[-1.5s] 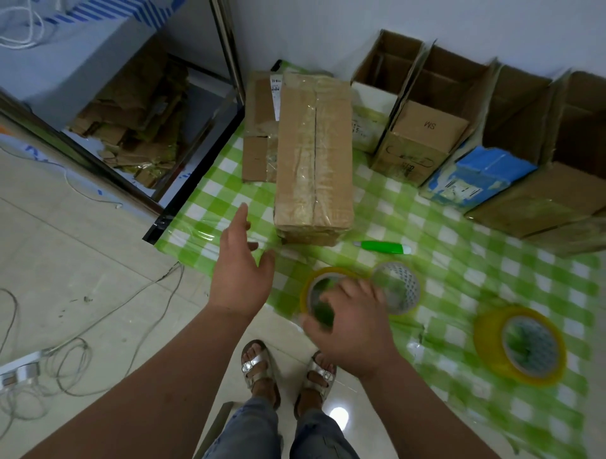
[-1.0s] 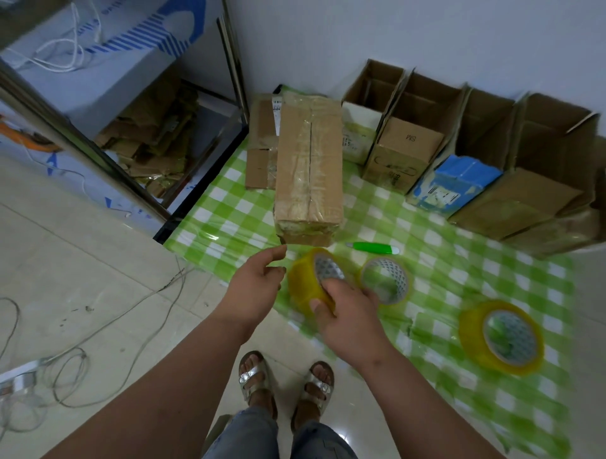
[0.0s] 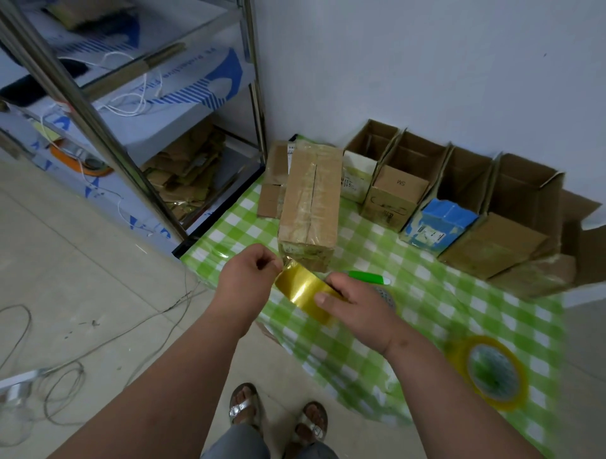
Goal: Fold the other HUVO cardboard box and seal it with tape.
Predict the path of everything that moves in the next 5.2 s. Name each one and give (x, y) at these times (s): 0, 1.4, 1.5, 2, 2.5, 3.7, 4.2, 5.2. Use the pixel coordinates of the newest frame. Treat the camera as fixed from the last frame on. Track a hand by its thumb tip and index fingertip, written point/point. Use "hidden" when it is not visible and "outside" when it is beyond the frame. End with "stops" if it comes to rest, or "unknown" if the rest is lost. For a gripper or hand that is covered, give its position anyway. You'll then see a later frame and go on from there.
yellow packing tape roll: (309, 292) (377, 250) (388, 255) (384, 254) (366, 264) (354, 254) stops
left hand: (275, 260)/(277, 266) (262, 224)/(263, 227) (261, 223)/(263, 226) (258, 226)/(259, 229) (274, 235)/(272, 242) (299, 245)/(287, 236) (295, 247)/(278, 233) (288, 246)/(283, 238)
right hand: (313, 293)/(319, 300) (366, 219)/(383, 239) (367, 228)/(390, 243) (362, 221)/(387, 244) (344, 238)/(368, 251) (335, 255)/(341, 241) (324, 247)/(344, 252) (332, 254)/(340, 245)

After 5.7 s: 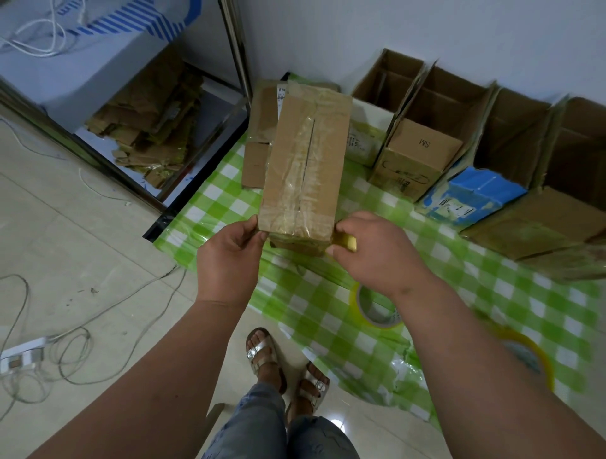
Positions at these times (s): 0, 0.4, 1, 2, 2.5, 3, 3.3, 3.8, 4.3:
taped brown cardboard box: (306, 165) (303, 179) (324, 194) (324, 187) (325, 189) (322, 182) (321, 182) (325, 189) (325, 189)
yellow packing tape roll: (347, 244) (307, 282) (290, 288) (287, 277) (287, 282) (288, 289) (301, 290) (290, 283) (285, 286)
green utility knife: (375, 268) (375, 268) (375, 268) (375, 268) (375, 268) (375, 268) (375, 268) (368, 262) (364, 258)
left hand: (261, 230)/(258, 218) (224, 215)/(226, 201) (282, 242)/(229, 186) (252, 205)/(226, 191) (277, 241)/(265, 241) (281, 258)/(273, 249) (280, 255)/(280, 266) (279, 260)/(277, 252) (279, 255)/(279, 248)
right hand: (327, 247)/(334, 232) (295, 255)/(304, 247) (276, 276)/(291, 252) (291, 282)/(290, 284) (293, 277)/(299, 275) (295, 226)/(290, 196) (291, 222)/(288, 193) (329, 221)/(329, 201) (372, 263)/(370, 247)

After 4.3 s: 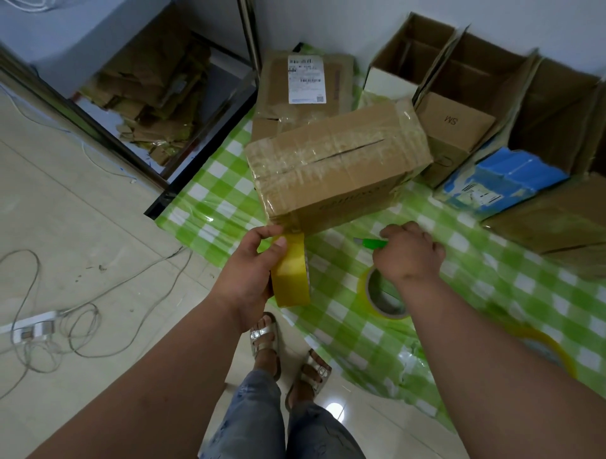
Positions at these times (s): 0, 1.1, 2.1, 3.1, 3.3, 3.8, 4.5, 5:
taped brown cardboard box: (338, 166) (338, 166) (338, 166) (338, 166) (338, 166) (334, 157) stops
yellow packing tape roll: (290, 270) (293, 278) (292, 277) (279, 282) (278, 281) (269, 283) (254, 264) (247, 263)
green utility knife: (375, 244) (307, 244) (294, 234) (346, 239) hidden hidden hidden (356, 234)
left hand: (285, 237)/(284, 230) (282, 240)/(287, 245) (284, 238)/(287, 241) (280, 231)/(282, 242) (278, 231)/(279, 242) (271, 231)/(272, 239) (270, 219)/(266, 223) (268, 226)/(272, 221)
right hand: (383, 250)/(382, 234) (299, 241)/(304, 235) (291, 227)/(301, 229) (351, 238)/(348, 229) (355, 236)/(348, 218) (289, 215)/(293, 172) (270, 214)/(287, 167) (264, 214)/(292, 174)

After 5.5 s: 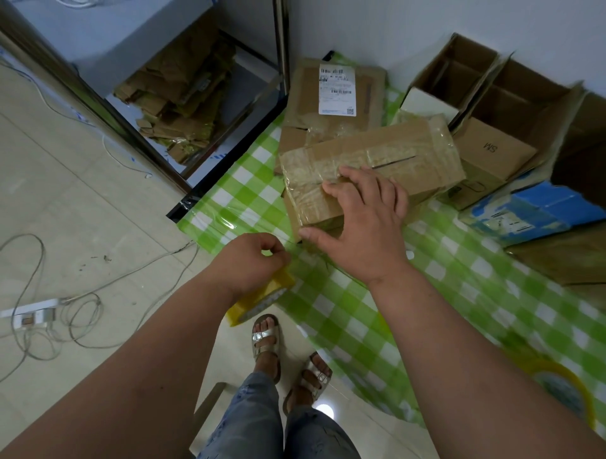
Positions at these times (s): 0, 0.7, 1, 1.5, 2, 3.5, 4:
taped brown cardboard box: (371, 173) (368, 173) (373, 173) (363, 183) (362, 180) (366, 206) (382, 177)
yellow packing tape roll: (259, 296) (262, 272) (274, 269) (263, 300) (294, 320) (271, 263) (243, 281)
left hand: (289, 248)/(285, 259) (278, 213)/(279, 225) (284, 210)/(285, 222) (284, 242)/(280, 251) (313, 249)/(306, 265) (284, 192)/(287, 210) (270, 206)/(260, 220)
right hand: (300, 227)/(327, 187) (328, 215)/(324, 183) (342, 218)/(342, 182) (364, 224)/(375, 197) (372, 200)/(429, 157) (464, 235)/(458, 232) (414, 239)/(401, 263)

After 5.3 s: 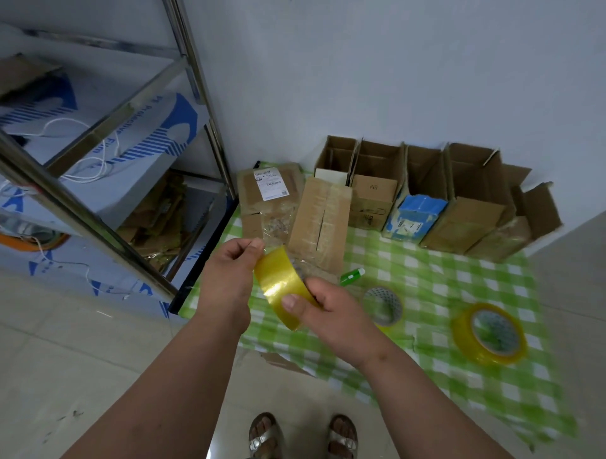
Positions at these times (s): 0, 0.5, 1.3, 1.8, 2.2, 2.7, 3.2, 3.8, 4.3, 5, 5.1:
taped brown cardboard box: (320, 230) (320, 230) (320, 230) (320, 230) (320, 230) (320, 230) (320, 230) (308, 232) stops
yellow packing tape roll: (285, 289) (361, 327) (386, 299) (380, 297) (368, 297) (349, 292) (333, 295) (322, 293) (330, 289) hidden hidden
left hand: (259, 241)/(263, 245) (242, 231)/(248, 236) (272, 260)/(268, 257) (270, 269)/(268, 269) (272, 269)/(277, 287) (272, 266)/(253, 262) (259, 262)/(271, 258) (271, 257)/(255, 265) (268, 273)/(270, 270) (275, 270)/(268, 260) (276, 271)/(269, 256)
right hand: (281, 295)/(288, 308) (350, 298)/(378, 320) (379, 277)/(392, 288) (371, 279)/(378, 290) (358, 276)/(374, 288) (332, 270)/(353, 286) (332, 275)/(345, 293) (328, 278)/(324, 275) (310, 293)/(326, 288) (296, 280)/(326, 291) (296, 277)/(327, 287)

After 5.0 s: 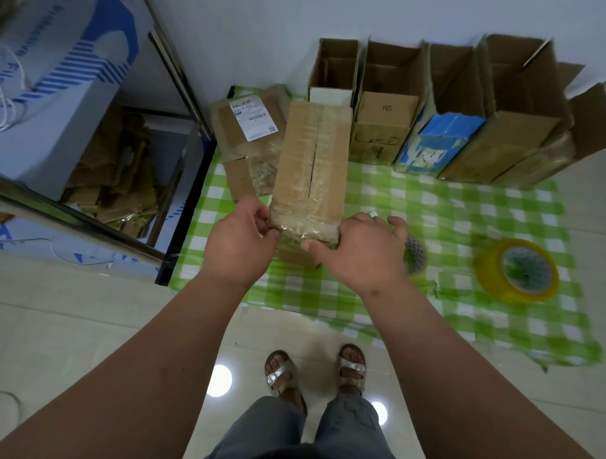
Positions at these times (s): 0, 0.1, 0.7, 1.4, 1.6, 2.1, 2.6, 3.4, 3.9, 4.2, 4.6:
taped brown cardboard box: (312, 176) (311, 175) (313, 178) (312, 178) (310, 177) (310, 171) (319, 166) stops
yellow packing tape roll: hidden hidden hidden hidden hidden (297, 270) (307, 267) (324, 278) (327, 273) (330, 277) (327, 281)
green utility knife: (368, 221) (368, 221) (368, 221) (368, 221) (368, 221) (368, 221) (368, 221) (368, 221) (368, 221) (368, 221) (351, 237)
left hand: (276, 229)/(266, 217) (277, 229)/(266, 212) (287, 230)/(275, 188) (281, 226)/(268, 183) (281, 222)/(269, 202) (263, 195)/(253, 187) (268, 193)/(261, 192) (254, 192)/(228, 190) (296, 238)/(296, 248) (310, 259)/(306, 251) (307, 263)/(305, 254)
right hand: (304, 239)/(339, 246) (303, 236)/(340, 241) (320, 243)/(341, 247) (322, 243)/(343, 245) (319, 251)/(337, 251) (295, 266)/(291, 238) (310, 266)/(314, 276) (329, 280)/(325, 278) (328, 272)/(327, 273) (349, 243)/(343, 251) (366, 232)/(352, 223)

